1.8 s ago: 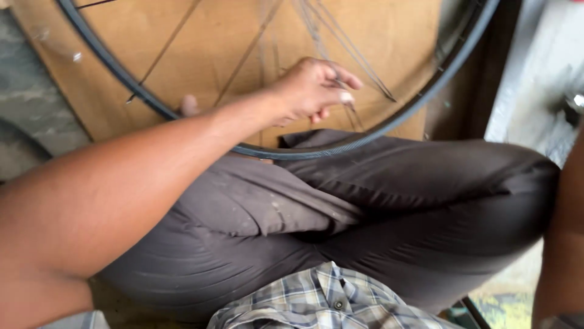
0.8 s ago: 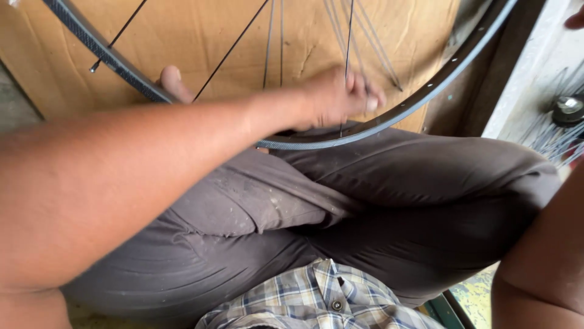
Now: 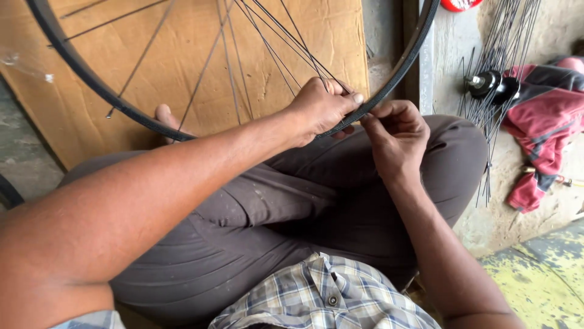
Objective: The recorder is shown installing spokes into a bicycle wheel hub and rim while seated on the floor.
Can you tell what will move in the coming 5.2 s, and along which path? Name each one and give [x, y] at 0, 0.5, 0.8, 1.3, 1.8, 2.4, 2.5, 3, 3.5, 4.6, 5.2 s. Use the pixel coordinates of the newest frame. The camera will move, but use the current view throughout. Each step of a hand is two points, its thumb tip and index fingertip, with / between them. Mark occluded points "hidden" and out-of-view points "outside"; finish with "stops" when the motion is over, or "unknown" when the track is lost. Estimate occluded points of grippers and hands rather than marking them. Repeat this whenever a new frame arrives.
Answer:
black bicycle wheel with hub and spokes: [237, 14] outside outside outside outside outside outside outside outside outside outside
left hand: [363, 95]/[359, 106] [365, 101]/[362, 109] [370, 102]/[367, 114] [370, 96]/[366, 108] [371, 88]/[362, 101] [376, 98]/[372, 108] [375, 97]/[368, 108] [369, 93]/[361, 107] [365, 93]/[359, 101] [365, 89]/[358, 98] [322, 103]/[310, 98]
right hand: [368, 113]/[378, 111] [370, 109]/[378, 104] [370, 113]/[370, 113] [368, 117]/[372, 108] [379, 105]/[384, 105] [377, 115]/[380, 113] [380, 116]/[383, 112] [383, 120]/[385, 112] [488, 14]/[491, 9] unknown

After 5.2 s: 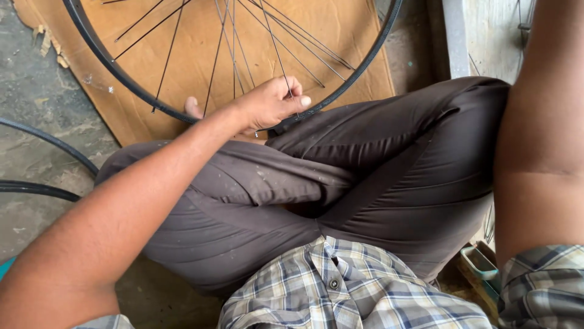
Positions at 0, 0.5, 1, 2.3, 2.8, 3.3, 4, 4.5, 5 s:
black bicycle wheel with hub and spokes: [233, 14] [219, 28] [215, 79] [235, 59] [239, 55] [243, 53] [227, 44] [226, 43] [221, 33]
left hand: [309, 99]/[300, 96] [321, 72]/[314, 75] [324, 77]/[324, 89] [329, 91]/[330, 92] [333, 102]/[322, 115] [339, 103]/[325, 116] [327, 106]/[324, 125] [301, 143]/[294, 155] [221, 73]/[222, 87]

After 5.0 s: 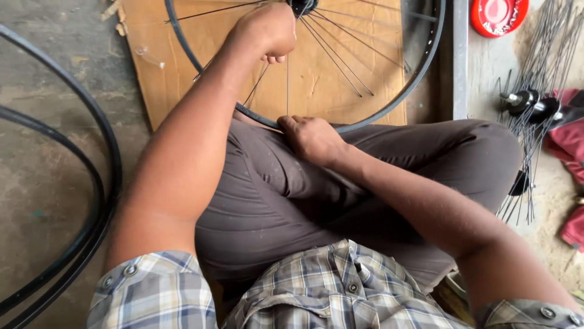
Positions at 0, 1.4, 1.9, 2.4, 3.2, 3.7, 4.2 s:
black bicycle wheel with hub and spokes: [302, 7] [297, 19] [290, 17] [291, 12] [274, 21] [272, 39] [280, 35]
left hand: [284, 45]/[282, 58] [326, 32]/[329, 37] [315, 33]/[322, 32] [315, 25]/[322, 30] [334, 77]/[335, 79] [335, 83]/[339, 84] [357, 93]/[364, 100]
right hand: [288, 138]/[284, 129] [334, 24]/[334, 36] unknown

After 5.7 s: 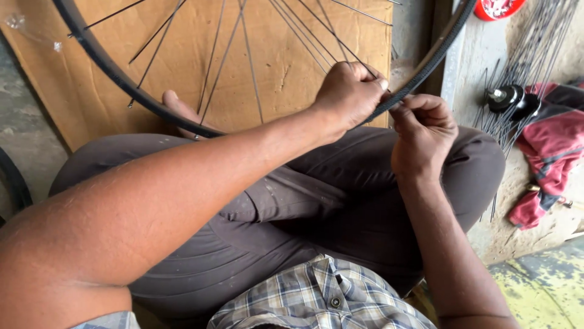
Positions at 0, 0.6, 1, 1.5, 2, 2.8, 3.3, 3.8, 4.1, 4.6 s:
black bicycle wheel with hub and spokes: [260, 18] [265, 21] [272, 23] [277, 23] [266, 23] [264, 21] [266, 20] [270, 16] [271, 18] [289, 12]
left hand: [385, 82]/[385, 93] [383, 88]/[382, 97] [388, 95]/[378, 111] [393, 91]/[386, 105] [385, 92]/[377, 105] [384, 88]/[373, 106] [384, 89]/[372, 105] [364, 85]/[348, 83] [350, 91]/[342, 87] [400, 36]/[395, 52]
right hand: [398, 102]/[408, 102] [394, 103]/[405, 100] [390, 102]/[393, 99] [389, 103]/[393, 101] [397, 98]/[403, 91] [407, 96]/[398, 87] [408, 94]/[398, 87] [412, 89]/[406, 88] [424, 87]/[419, 81] [435, 91]/[425, 84]

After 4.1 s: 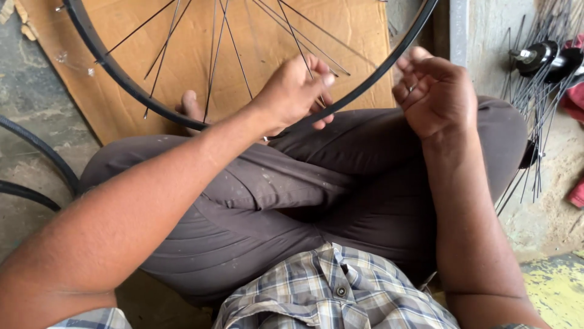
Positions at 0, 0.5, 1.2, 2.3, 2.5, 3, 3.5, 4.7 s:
black bicycle wheel with hub and spokes: [248, 18] [253, 8] [247, 7] outside outside outside outside outside
left hand: [336, 76]/[330, 73] [370, 11]/[371, 28] [365, 17]/[365, 31] [365, 52]/[362, 50] [366, 54]/[361, 63] [368, 54]/[357, 71] [362, 55]/[346, 70] [355, 62]/[350, 73]
right hand: [416, 60]/[410, 54] [424, 62]/[412, 56] [378, 68]/[379, 69] [373, 66]/[373, 64] [368, 71]/[370, 69] [363, 77]/[365, 74] [360, 80]/[362, 79] [354, 83]/[358, 81]

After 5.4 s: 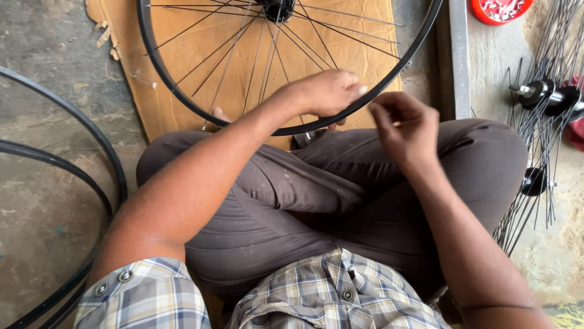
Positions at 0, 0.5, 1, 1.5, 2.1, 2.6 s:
black bicycle wheel with hub and spokes: [278, 9] outside outside outside [287, 12] [291, 10]
left hand: [363, 88]/[353, 101] [314, 116]/[315, 111] [227, 114]/[227, 112] [299, 50]/[298, 62] [309, 39]/[311, 42] [315, 36]/[317, 40]
right hand: [374, 105]/[377, 101] [360, 105]/[353, 91] [258, 135]/[257, 126] outside [317, 5]/[309, 3] outside/[393, 0]

